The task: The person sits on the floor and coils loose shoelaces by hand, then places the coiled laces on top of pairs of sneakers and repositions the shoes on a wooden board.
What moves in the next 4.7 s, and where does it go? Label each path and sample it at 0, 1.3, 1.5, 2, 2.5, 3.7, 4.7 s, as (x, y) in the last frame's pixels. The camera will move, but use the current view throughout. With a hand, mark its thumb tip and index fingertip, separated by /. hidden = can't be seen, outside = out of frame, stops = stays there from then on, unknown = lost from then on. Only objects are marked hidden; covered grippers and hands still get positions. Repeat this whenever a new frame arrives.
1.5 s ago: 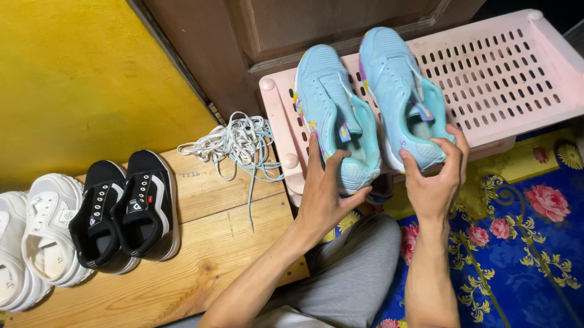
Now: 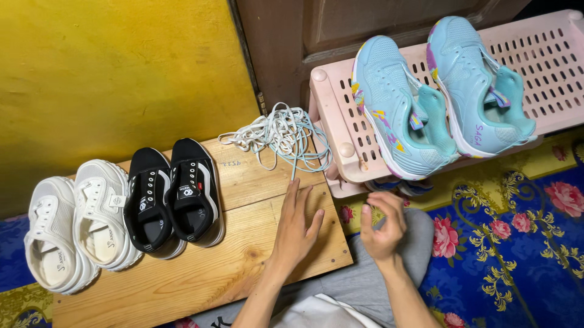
dark blue and gray shoe (left foot): (383, 186) (383, 186) (383, 186) (388, 185) (395, 182) (386, 187) (386, 187)
dark blue and gray shoe (right foot): (415, 187) (415, 187) (415, 187) (437, 182) (446, 176) (434, 185) (434, 185)
light blue shoelace: (299, 150) (299, 150) (299, 150) (299, 150) (299, 150) (278, 182) (282, 188)
left hand: (321, 212)/(309, 186) (335, 234)/(333, 212) (375, 229)/(376, 201) (390, 196)/(386, 176) (394, 194)/(391, 178) (275, 192)/(279, 175) (281, 194)/(281, 189)
right hand: (365, 204)/(373, 198) (389, 205)/(409, 196) (398, 190)/(431, 170) (427, 181)/(447, 173) (430, 175)/(460, 164) (285, 196)/(285, 192) (292, 185)/(289, 177)

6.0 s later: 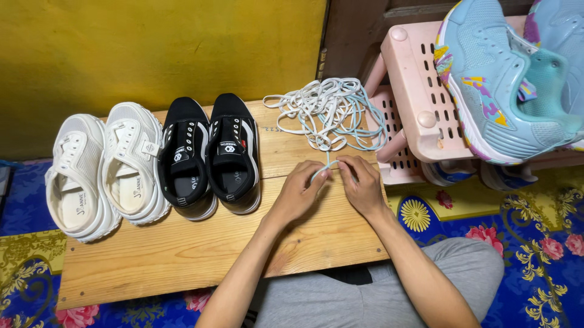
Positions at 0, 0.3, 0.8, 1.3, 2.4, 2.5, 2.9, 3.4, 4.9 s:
light blue shoelace: (326, 168) (338, 171) (316, 153) (324, 159) (303, 157) (298, 155) (319, 175) (325, 171) (319, 172)
left hand: (324, 175)/(328, 175) (329, 194)/(331, 200) (318, 155)/(317, 143) (316, 159)/(318, 153) (282, 145)/(292, 160) (282, 147)/(295, 153) (322, 169)/(328, 172) (321, 171)/(318, 180) (329, 172)/(331, 159)
right hand: (338, 161)/(339, 154) (351, 149)/(352, 145) (350, 169)/(347, 158) (337, 155)/(336, 148) (369, 152)/(363, 158) (344, 162)/(344, 164) (326, 177)/(333, 177) (326, 176)/(327, 156) (330, 174)/(334, 166)

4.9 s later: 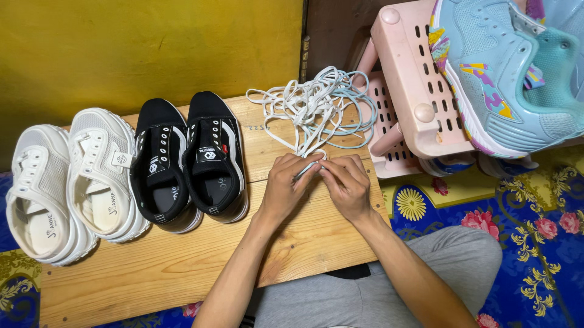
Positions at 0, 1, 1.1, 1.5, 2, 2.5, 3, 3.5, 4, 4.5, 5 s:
light blue shoelace: (308, 169) (318, 171) (318, 171) (316, 162) (257, 142) (284, 158) (313, 170) (314, 177) (288, 184) (268, 177) (307, 175)
left hand: (319, 169)/(320, 155) (316, 175)/(318, 159) (321, 176)/(322, 160) (306, 163)/(307, 155) (235, 137)/(246, 138) (278, 157)/(275, 147) (316, 185)/(316, 169) (312, 171)/(320, 173) (267, 161)/(273, 181) (250, 154)/(260, 169) (292, 163)/(311, 163)
right hand: (321, 170)/(324, 162) (324, 169)/(326, 160) (324, 169)/(326, 160) (327, 192)/(326, 150) (327, 193)/(326, 192) (366, 160)/(362, 161) (331, 174)/(329, 162) (337, 181)/(334, 174) (383, 150)/(378, 139) (398, 147)/(389, 164) (310, 200)/(311, 194)

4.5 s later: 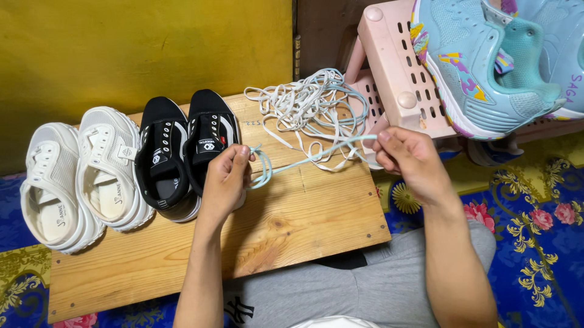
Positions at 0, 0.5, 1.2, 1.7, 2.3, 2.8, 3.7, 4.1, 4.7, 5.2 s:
light blue shoelace: (262, 168) (298, 165) (309, 176) (253, 143) (303, 176) (275, 155) (282, 161) (303, 170) (299, 180) (268, 151)
left hand: (245, 146)/(255, 161) (284, 154)/(303, 155) (301, 168)/(308, 179) (228, 132)/(240, 136) (293, 163)/(313, 167) (250, 143)/(264, 148) (272, 150)/(281, 158) (296, 162)/(312, 166) (294, 171)/(303, 184) (247, 150)/(270, 142)
right hand: (382, 137)/(376, 154) (301, 187)/(302, 183) (332, 153)/(323, 155) (335, 184)/(335, 190) (304, 180)/(302, 173) (359, 153)/(354, 165) (354, 151)/(347, 164) (302, 181)/(302, 171) (321, 177)/(321, 144) (308, 187)/(301, 178)

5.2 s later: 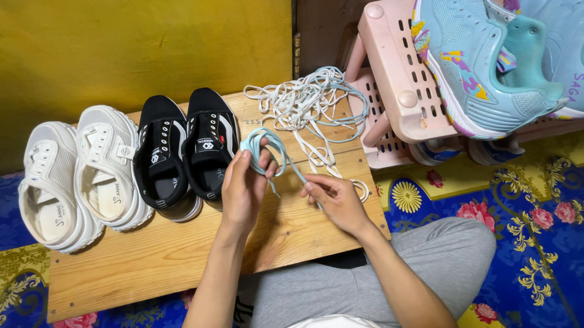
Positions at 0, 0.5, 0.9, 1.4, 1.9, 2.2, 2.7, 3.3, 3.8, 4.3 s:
light blue sneaker (left foot): (479, 64) (479, 64) (479, 64) (479, 64) (479, 64) (479, 64) (471, 47) (476, 45) (486, 40) (488, 47)
light blue shoelace: (266, 151) (312, 169) (325, 196) (367, 161) (399, 62) (406, 48) (403, 60) (421, 70) (428, 73) (426, 72)
left hand: (245, 151)/(268, 143) (301, 169)/(308, 183) (318, 174)/(325, 195) (363, 162)/(369, 153) (397, 52)/(394, 35) (408, 33)/(405, 20) (397, 43)/(395, 31) (422, 53)/(428, 41) (427, 59)/(433, 45) (408, 92)/(404, 62)
right hand: (306, 187)/(299, 177) (310, 191)/(312, 182) (323, 196)/(331, 188) (372, 161)/(372, 152) (415, 66)/(420, 59) (419, 55)/(423, 50) (444, 73)/(471, 35) (449, 68)/(475, 30) (437, 76)/(455, 43) (465, 110)/(527, 77)

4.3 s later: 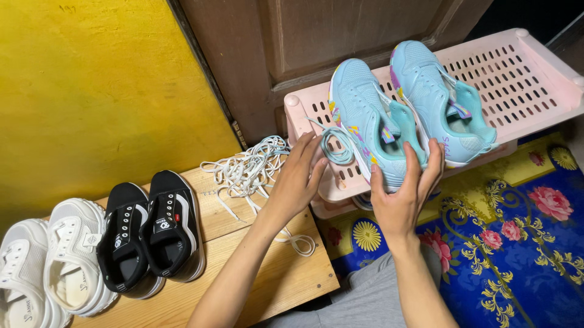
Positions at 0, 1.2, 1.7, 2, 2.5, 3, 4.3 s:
left hand: (325, 161)/(319, 138) (331, 186)/(320, 158) (331, 201)/(321, 169) (341, 202)/(330, 169) (294, 226)/(289, 202) (270, 214)/(267, 197) (266, 215)/(264, 201)
right hand: (374, 170)/(406, 145) (367, 178)/(417, 154) (374, 191)/(423, 171) (424, 176)/(457, 162) (329, 236)/(337, 223) (284, 204)/(284, 190) (285, 205)/(285, 199)

